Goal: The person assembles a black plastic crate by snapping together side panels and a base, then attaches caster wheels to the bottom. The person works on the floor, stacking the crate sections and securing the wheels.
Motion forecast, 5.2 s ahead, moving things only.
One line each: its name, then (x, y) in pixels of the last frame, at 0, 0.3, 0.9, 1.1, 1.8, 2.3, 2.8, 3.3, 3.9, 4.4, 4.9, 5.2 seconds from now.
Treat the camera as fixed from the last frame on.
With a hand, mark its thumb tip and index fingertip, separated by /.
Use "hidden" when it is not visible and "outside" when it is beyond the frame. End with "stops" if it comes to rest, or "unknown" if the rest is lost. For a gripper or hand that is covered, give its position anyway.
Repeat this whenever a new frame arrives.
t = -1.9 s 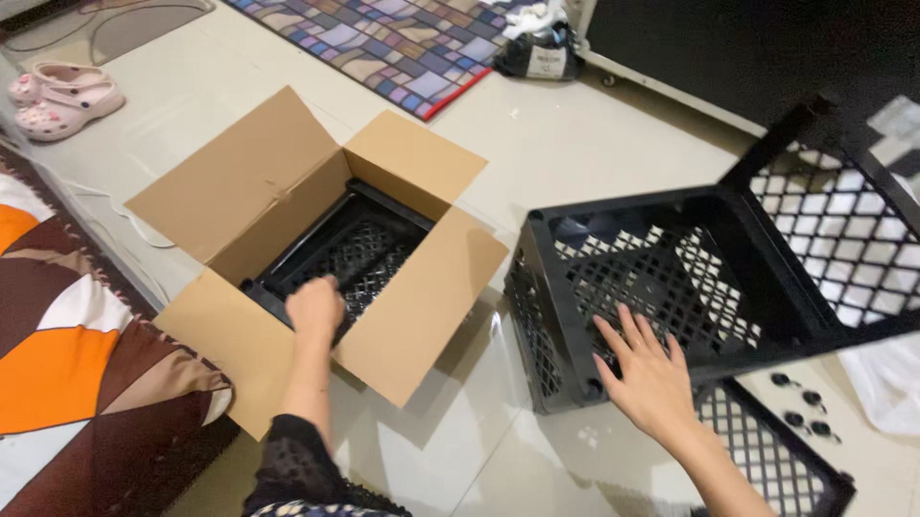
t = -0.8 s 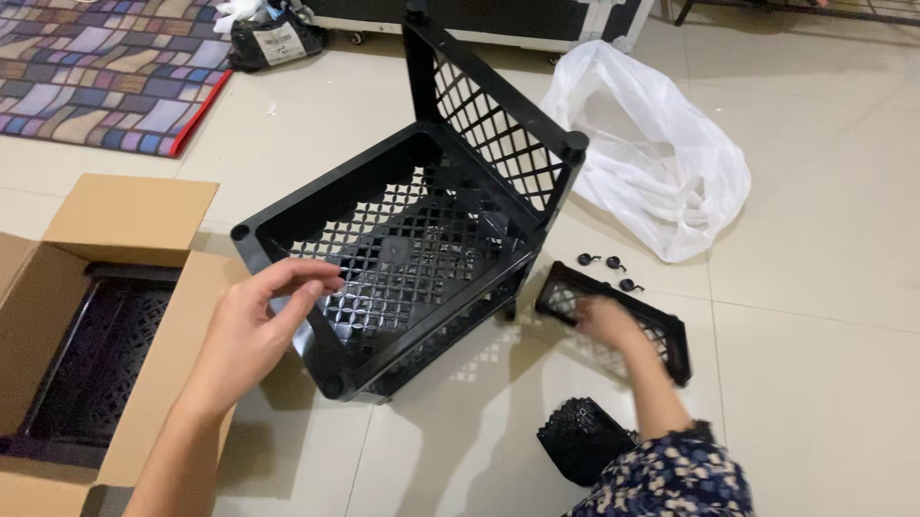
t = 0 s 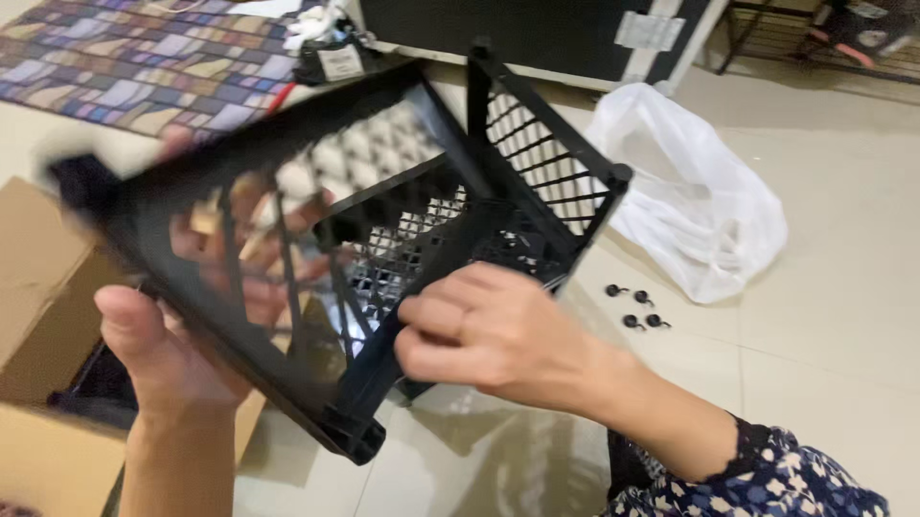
black plastic tiered rack: (453, 230) (453, 230) (453, 260) (450, 253) (445, 255) (448, 249) (442, 249) (447, 253) stops
black lattice side panel: (280, 244) (280, 268) (215, 259) (198, 241) (270, 234) (296, 230) (286, 230) (299, 237) (298, 242) (300, 244) (287, 270) (292, 272)
left hand: (181, 294)/(205, 148) (265, 286)/(204, 201) (164, 260)/(147, 269) (195, 266)/(175, 279) (273, 284)/(251, 294) (289, 284)/(266, 295) (268, 297)/(266, 285) (219, 240)/(231, 280) (301, 215)/(285, 276) (140, 148)/(140, 208) outside/(172, 48) outside/(186, 40)
right hand: (439, 345)/(424, 337) (385, 335)/(365, 328) (449, 350)/(454, 316) (434, 351)/(446, 323) (427, 357)/(444, 329) (350, 286)/(371, 291) (317, 293)/(347, 273) (323, 292)/(350, 268) (325, 296)/(350, 271) (329, 298)/(350, 271) (327, 321)/(342, 290) (331, 321)/(344, 291)

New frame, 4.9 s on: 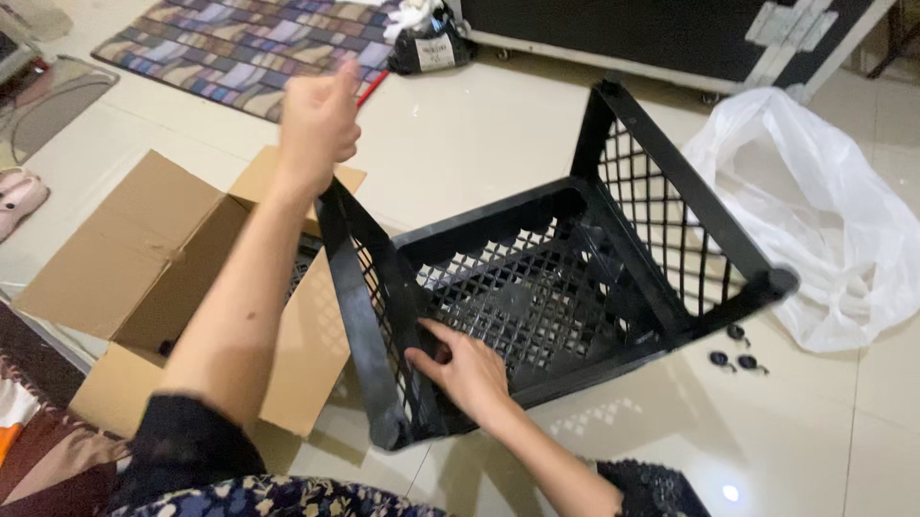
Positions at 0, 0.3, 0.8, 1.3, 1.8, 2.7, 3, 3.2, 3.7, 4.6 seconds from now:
black plastic tiered rack: (525, 294) (531, 299) (525, 295) (527, 296) (530, 294) (531, 283) (533, 288) (536, 288) (533, 287) (510, 257)
black lattice side panel: (374, 309) (379, 312) (384, 311) (389, 311) (392, 308) (387, 308) (385, 312) (388, 311) (388, 314) (387, 192)
left hand: (299, 9)/(289, 81) (306, 9)/(302, 70) (287, 28)/(276, 82) outside/(249, 58) (193, 46)/(207, 154) (271, 58)/(271, 120) (349, 83)/(334, 101) (377, 79)/(356, 78) (385, 58)/(343, 8) (381, 299)/(357, 271)
right hand: (405, 359)/(422, 323) (409, 360)/(423, 324) (410, 361)/(424, 325) (413, 357)/(425, 321) (416, 356)/(428, 320) (420, 348)/(432, 317) (419, 352)/(432, 319) (417, 352)/(430, 317) (422, 351)/(433, 319) (428, 314)/(445, 293)

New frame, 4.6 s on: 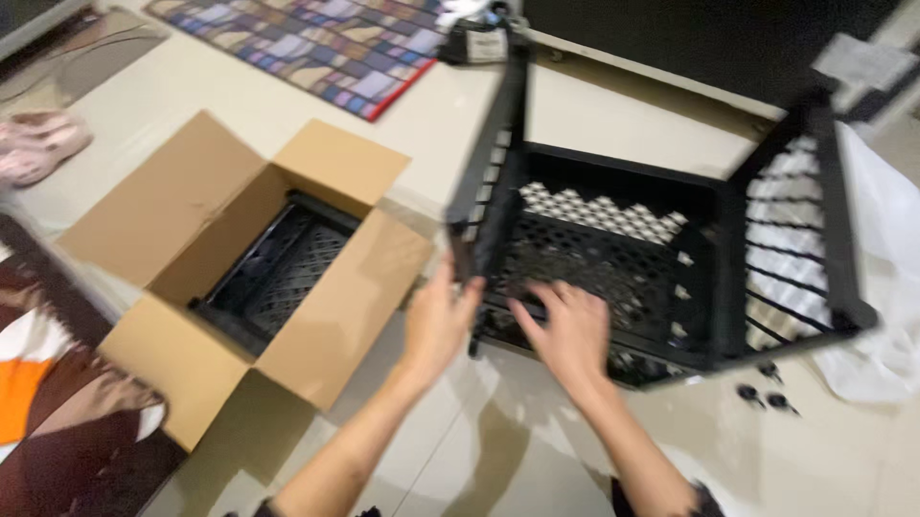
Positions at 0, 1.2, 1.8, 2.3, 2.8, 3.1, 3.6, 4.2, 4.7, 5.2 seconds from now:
black plastic tiered rack: (611, 258) (624, 261) (630, 260) (638, 258) (639, 264) (634, 261) (629, 258) (632, 256) (630, 264) (612, 265)
black lattice side panel: (492, 180) (486, 197) stops
black lattice side panel: (290, 273) (290, 268) (498, 422) (514, 466) stops
black plastic basket tray: hidden (288, 292) (288, 292) (288, 292) (310, 289) (305, 284) (302, 290) (312, 291) (307, 277) (205, 220)
left hand: (480, 279)/(455, 250) (244, 291)/(243, 290) (440, 470)/(450, 454) (369, 334)/(375, 320) (327, 331)/(329, 327) (335, 331)/(338, 326) (335, 341)/(341, 334) (343, 322)/(342, 323) (272, 294)/(269, 283) (125, 211)/(99, 229)
right hand: (517, 301)/(534, 284) (544, 307)/(569, 304) (536, 297)/(547, 284) (539, 303)/(552, 294) (538, 300)/(556, 297) (535, 299)/(553, 295) (532, 298)/(549, 293) (529, 299)/(548, 295) (529, 301)/(549, 300) (521, 318)/(543, 314)

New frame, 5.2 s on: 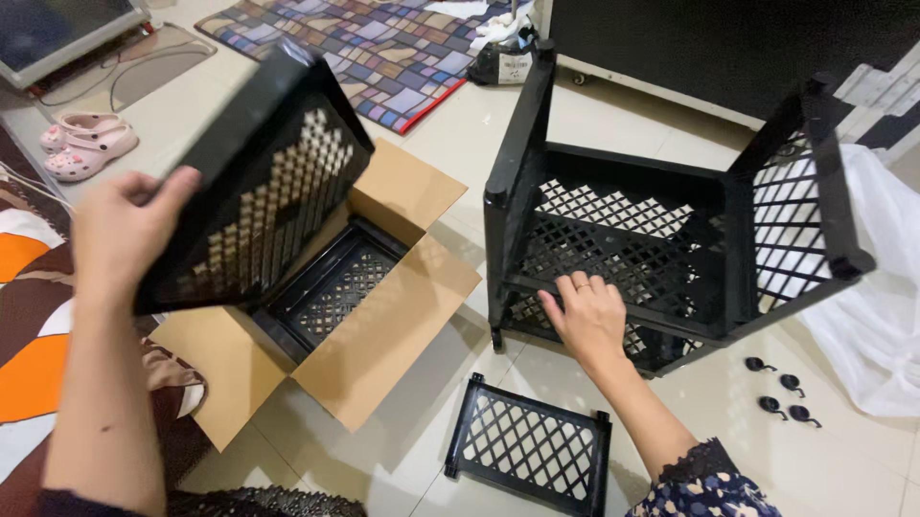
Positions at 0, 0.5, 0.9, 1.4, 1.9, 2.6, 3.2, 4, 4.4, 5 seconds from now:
black plastic tiered rack: (625, 251) (621, 281) (611, 329) stops
black plastic basket tray: (259, 194) (462, 86) (722, 132) (741, 172) (723, 173) (698, 193) (655, 190) (669, 193) (656, 185) (668, 187)
left hand: (195, 179)/(167, 197) (419, 134)/(344, 116) (643, 243)/(571, 195) (676, 266)/(621, 224) (665, 267)/(615, 224) (653, 290)/(630, 244) (481, 198)/(475, 193) (474, 218)/(469, 181) (517, 22)/outside (575, 164)/(518, 63)
right hand: (543, 294)/(563, 290) (560, 315)/(572, 300) outside outside/(903, 209) outside/(872, 201) (906, 249)/(873, 205) (886, 243)/(858, 206) (891, 244)/(865, 203) stops

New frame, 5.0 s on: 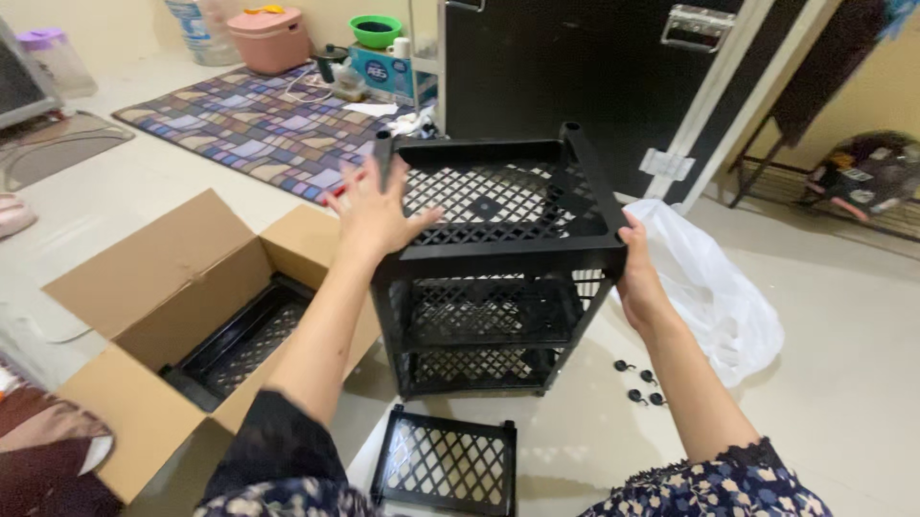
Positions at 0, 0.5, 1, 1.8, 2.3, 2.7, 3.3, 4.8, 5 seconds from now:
black plastic tiered rack: (486, 316) (486, 316) (486, 316) (486, 316) (486, 316) (486, 316) (486, 316) (505, 309) (463, 302)
black plastic basket tray: (492, 201) (486, 204) (490, 201) (494, 202) (515, 205) (515, 207) (502, 215) (512, 200) (487, 188)
left hand: (439, 194)/(397, 136) (427, 215)/(398, 160) (429, 219)/(402, 161) (555, 269)/(562, 212) (586, 276)/(616, 226) (583, 277)/(616, 226) (562, 272)/(579, 246) (466, 258)/(481, 222) (523, 282)/(528, 233)
right hand: (625, 229)/(616, 212) (576, 123)/(614, 70) (560, 172)/(594, 126) (607, 293)/(635, 264) (600, 284)/(627, 259) (599, 289)/(624, 261) (572, 175)/(627, 128) (615, 244)/(603, 232) (550, 286)/(546, 264)

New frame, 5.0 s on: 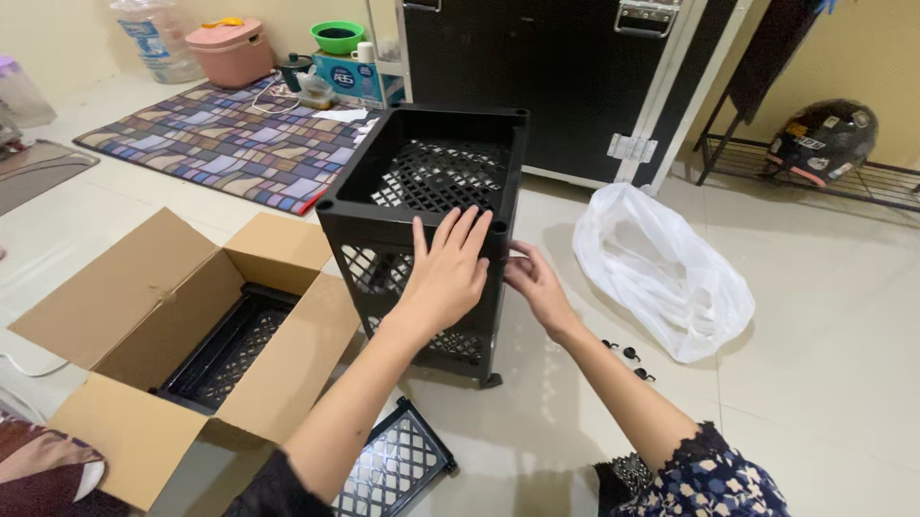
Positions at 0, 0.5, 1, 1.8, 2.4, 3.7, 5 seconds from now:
black plastic tiered rack: (428, 287) (454, 278) (450, 284) (450, 271) (462, 273) (455, 280) (422, 280)
left hand: (480, 262)/(481, 215) (456, 255)/(478, 210) (494, 100)/(479, 137) (484, 149)/(473, 194) (483, 235)/(468, 229) (516, 95)/(496, 160) (589, 129)/(559, 179)
right hand: (511, 266)/(509, 246) (507, 251)/(507, 241) (485, 214)/(464, 229) (484, 222)/(462, 221) (470, 233)/(450, 232) (471, 280)/(513, 250) (473, 287)/(508, 253)

